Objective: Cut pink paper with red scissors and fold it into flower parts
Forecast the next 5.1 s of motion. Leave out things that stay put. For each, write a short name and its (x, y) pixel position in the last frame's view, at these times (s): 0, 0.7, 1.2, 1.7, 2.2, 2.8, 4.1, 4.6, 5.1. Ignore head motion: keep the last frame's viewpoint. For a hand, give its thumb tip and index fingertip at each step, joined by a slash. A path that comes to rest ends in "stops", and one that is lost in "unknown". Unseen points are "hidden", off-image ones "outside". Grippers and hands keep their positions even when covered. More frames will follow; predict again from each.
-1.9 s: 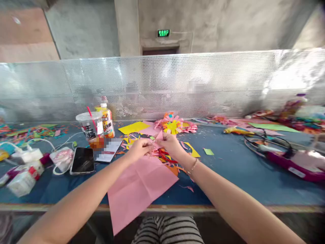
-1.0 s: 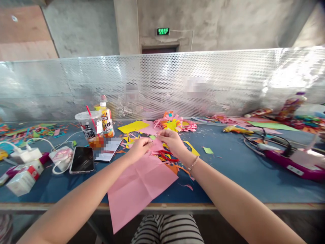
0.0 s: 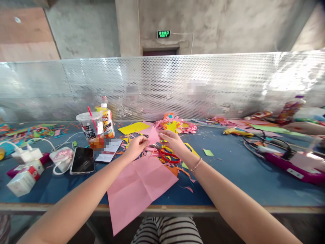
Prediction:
small pink paper square: (153, 137) (152, 137) (150, 139) (149, 144) (148, 147) (147, 148) (149, 146) (152, 139) (148, 137)
right hand: (159, 134)/(158, 134) (155, 141)/(155, 144) (154, 142)/(154, 146) (152, 143)/(156, 147) (151, 147)/(155, 150) (150, 148)/(154, 151) (151, 144)/(153, 147) (154, 140)/(157, 144) (158, 138)/(155, 138)

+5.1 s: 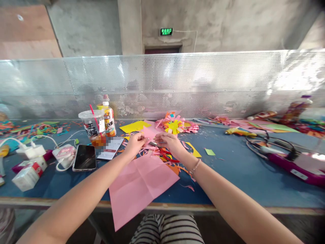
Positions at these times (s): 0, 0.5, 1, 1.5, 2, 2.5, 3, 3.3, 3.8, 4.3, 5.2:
small pink paper square: (149, 136) (154, 136) (154, 136) (152, 138) (153, 139) (152, 138) (152, 138) (152, 137) (151, 136) (152, 137) (153, 141)
left hand: (150, 139)/(147, 141) (155, 145)/(154, 143) (153, 142)/(152, 143) (149, 139)/(147, 138) (155, 143)/(154, 138) (153, 141)/(153, 135) (151, 140)/(151, 135) (145, 136)/(147, 133) (146, 135)/(146, 134) (147, 136)/(148, 136) (149, 144)/(153, 139)
right hand: (160, 137)/(157, 137) (157, 138)/(158, 141) (158, 138)/(158, 140) (156, 140)/(157, 143) (154, 144)/(156, 146) (155, 143)/(160, 144) (158, 142)/(161, 140) (160, 140)/(159, 137) (157, 142)/(158, 140) (157, 141)/(160, 140) (160, 141)/(157, 139)

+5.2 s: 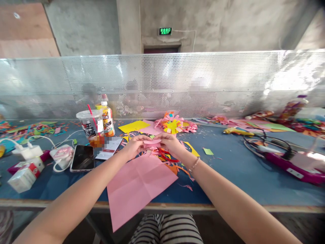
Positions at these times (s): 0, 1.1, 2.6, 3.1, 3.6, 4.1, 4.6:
left hand: (148, 144)/(151, 139) (151, 143)/(149, 138) (154, 144)/(153, 139) (154, 144)/(153, 140) (149, 137)/(149, 139) (152, 140)/(151, 140) (151, 139)/(149, 140)

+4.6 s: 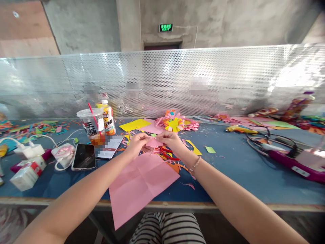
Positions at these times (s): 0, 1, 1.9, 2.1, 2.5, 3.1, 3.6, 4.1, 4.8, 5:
small pink paper square: (154, 142) (153, 139) (152, 135) (152, 136) (155, 142) (153, 139) (155, 136) (153, 135) (143, 132) (138, 129)
red scissors: (166, 152) (166, 152) (166, 152) (166, 152) (166, 152) (166, 152) (166, 152) (166, 152) (166, 148) (166, 141)
left hand: (153, 138)/(151, 139) (150, 134)/(149, 137) (149, 140)/(148, 131) (149, 139)/(149, 134) (154, 143)/(152, 140) (153, 138)/(150, 137) (155, 142)/(152, 140) (154, 140)/(151, 136) (145, 133)/(143, 130) (141, 130)/(137, 128)
right hand: (157, 138)/(157, 139) (161, 136)/(161, 137) (158, 140)/(160, 133) (158, 139)/(160, 134) (158, 138)/(154, 131) (156, 139)/(157, 139) (156, 140)/(157, 138) (155, 139)/(157, 140) (169, 150)/(171, 150) (164, 142)/(166, 142)

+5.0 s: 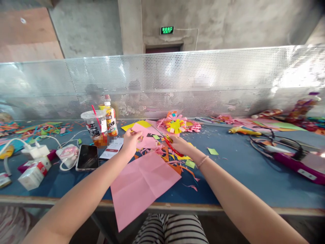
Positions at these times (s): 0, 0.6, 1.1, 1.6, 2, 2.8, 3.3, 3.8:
red scissors: (168, 142) (160, 143) stops
right hand: (166, 143)/(168, 143) (157, 147)/(157, 147) (156, 148)/(156, 148) (156, 148)/(155, 149) (155, 146)/(158, 151) stops

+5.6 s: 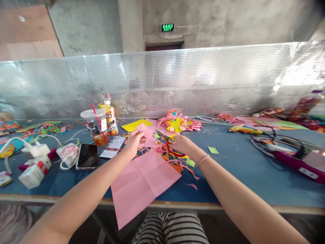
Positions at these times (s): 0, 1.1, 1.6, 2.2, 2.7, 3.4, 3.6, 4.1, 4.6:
small pink paper square: (146, 132) (156, 142) (156, 139) stops
red scissors: (168, 141) (170, 156) stops
left hand: (146, 132)/(144, 133) (153, 141)/(152, 138) (154, 140)/(152, 137) (154, 140)/(153, 138) (151, 141)/(153, 138) (150, 140)/(152, 135) (148, 140)/(152, 136) (154, 140)/(150, 134) (153, 140)/(150, 135)
right hand: (168, 143)/(172, 144) (159, 141)/(160, 138) (158, 141)/(161, 140) (156, 142)/(157, 140) (156, 142)/(158, 141) (160, 138)/(162, 137) (162, 137)/(161, 135) (158, 139)/(157, 132) (159, 138)/(157, 133)

